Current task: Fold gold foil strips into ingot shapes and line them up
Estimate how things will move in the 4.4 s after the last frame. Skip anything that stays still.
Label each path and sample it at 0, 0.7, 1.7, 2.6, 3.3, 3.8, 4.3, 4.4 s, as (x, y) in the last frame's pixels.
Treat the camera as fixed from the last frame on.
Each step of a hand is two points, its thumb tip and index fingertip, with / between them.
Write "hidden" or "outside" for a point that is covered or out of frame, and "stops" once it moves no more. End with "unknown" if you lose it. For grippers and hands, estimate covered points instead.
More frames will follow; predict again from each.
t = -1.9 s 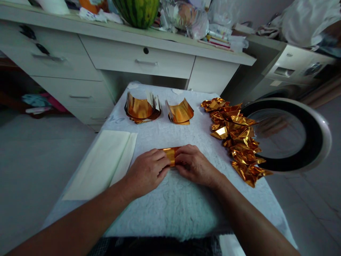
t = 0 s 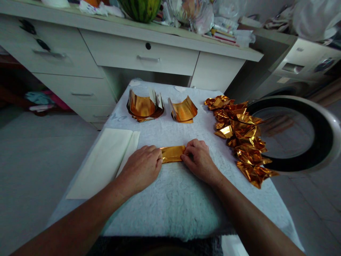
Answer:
left hand: (160, 158)/(159, 164) (159, 157)/(158, 164) (158, 157)/(157, 163) (158, 158)/(157, 163) (157, 158)/(155, 155) (157, 157)/(156, 155) (153, 171)/(163, 163) (152, 174)/(163, 164)
right hand: (182, 156)/(185, 159) (182, 156)/(184, 159) (181, 155)/(186, 158) (181, 155)/(186, 159) (181, 156)/(177, 156) (169, 174)/(167, 162) (167, 178)/(165, 160) (167, 180)/(166, 160)

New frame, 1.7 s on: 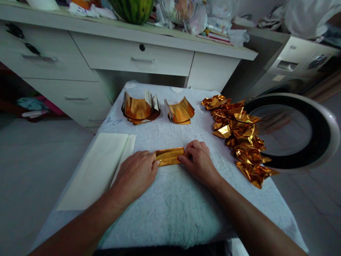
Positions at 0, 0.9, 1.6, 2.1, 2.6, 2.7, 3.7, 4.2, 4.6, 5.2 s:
left hand: (156, 160)/(154, 167) (156, 161)/(154, 167) (155, 161)/(153, 159) (154, 161)/(154, 159) (151, 176)/(161, 166) (149, 179)/(161, 168) (144, 181)/(159, 169) stops
right hand: (180, 157)/(185, 161) (179, 158)/(185, 161) (179, 158)/(175, 158) (167, 178)/(165, 165) (166, 182)/(163, 163) (165, 185)/(164, 163) (185, 183)/(179, 163) (187, 167)/(179, 160) (163, 174)/(160, 168) (164, 208)/(164, 167)

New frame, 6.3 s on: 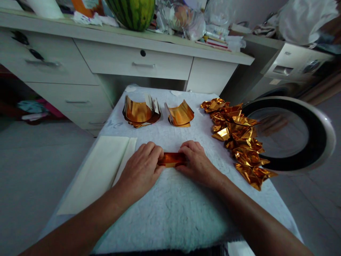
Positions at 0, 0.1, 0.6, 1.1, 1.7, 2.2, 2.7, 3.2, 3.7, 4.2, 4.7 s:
gold foil sheet with white backing: (172, 159) (170, 160) (172, 155) (170, 159) (171, 160) (172, 153) (171, 152) (170, 154) (168, 154) (169, 147) (170, 156)
left hand: (161, 165)/(162, 159) (160, 163)/(163, 149) (163, 157)/(162, 158) (165, 154)/(163, 146) (160, 152)/(158, 142) (169, 162)/(173, 156) (171, 162)/(174, 152) (171, 163)/(174, 154) (176, 166)/(172, 161) (161, 154)/(158, 162) (159, 151)/(155, 141)
right hand: (178, 167)/(178, 157) (179, 166)/(178, 159) (181, 156)/(182, 153) (180, 153)/(182, 150) (183, 156)/(186, 153) (179, 153)/(179, 151) (178, 160)/(175, 153) (177, 161)/(174, 154) (178, 163)/(172, 152) (180, 156)/(176, 153) (184, 148)/(188, 151)

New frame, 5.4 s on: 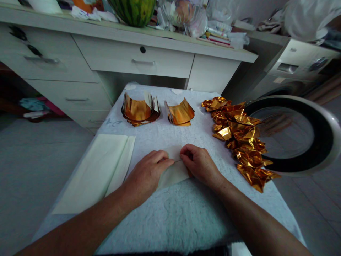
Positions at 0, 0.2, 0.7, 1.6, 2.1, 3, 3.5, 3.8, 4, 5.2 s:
gold foil sheet with white backing: (175, 166) (175, 167) (175, 165) (174, 160) (173, 160) (173, 162) (172, 160) stops
left hand: (162, 166)/(176, 165) (164, 168)/(175, 167) (176, 195)/(177, 167) (167, 162)/(171, 160) (165, 164)/(171, 162) (165, 163)/(171, 154) (166, 161)/(168, 160) (166, 160)/(167, 158) (167, 160)/(168, 157) (166, 160)/(168, 152)
right hand: (183, 156)/(181, 158) (190, 161)/(181, 160) (190, 172)/(181, 173) (180, 159)/(183, 163) (180, 159)/(183, 155) (182, 160)/(182, 153) (181, 159)/(179, 155) (180, 157)/(181, 160) stops

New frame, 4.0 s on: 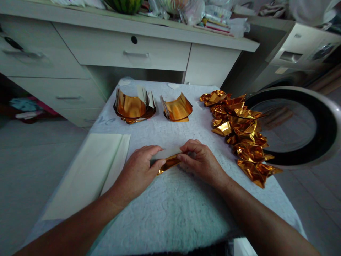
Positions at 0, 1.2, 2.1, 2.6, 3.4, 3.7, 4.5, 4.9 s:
gold foil sheet with white backing: (168, 159) (168, 156) (167, 153) (168, 151) (168, 156) (168, 156) (167, 150) (168, 153)
left hand: (164, 158)/(165, 155) (163, 158)/(165, 149) (176, 176)/(183, 166) (176, 177)/(180, 159) (172, 185)/(171, 166) (159, 190)/(160, 172) (186, 179)/(183, 156) (174, 194)/(174, 165)
right hand: (178, 154)/(180, 158) (179, 152)/(181, 158) (181, 152)/(181, 150) (182, 151)/(183, 146) (181, 151)/(183, 149) stops

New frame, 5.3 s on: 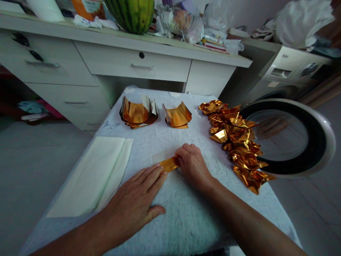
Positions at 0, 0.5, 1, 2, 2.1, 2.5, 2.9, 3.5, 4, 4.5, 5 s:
gold foil sheet with white backing: (167, 161) (167, 161) (169, 160) (173, 160) (172, 160) (168, 157) (168, 160) (170, 154) stops
left hand: (162, 204)/(167, 175) (160, 199)/(162, 180) (159, 200)/(162, 180) (167, 168)/(170, 170) (164, 167)/(169, 159) (164, 163)/(161, 141) (166, 164)/(165, 161) (162, 155)/(154, 137) (160, 151)/(158, 155) (158, 150)/(154, 143) (159, 159)/(164, 149)
right hand: (179, 155)/(176, 159) (170, 167)/(176, 159) (183, 161)/(183, 150) (182, 158)/(183, 157) (182, 158)/(184, 157) (182, 160)/(183, 155) (179, 163)/(185, 162) (183, 157)/(187, 160) (183, 156)/(187, 157) (181, 161)/(183, 152) (178, 160)/(180, 159)

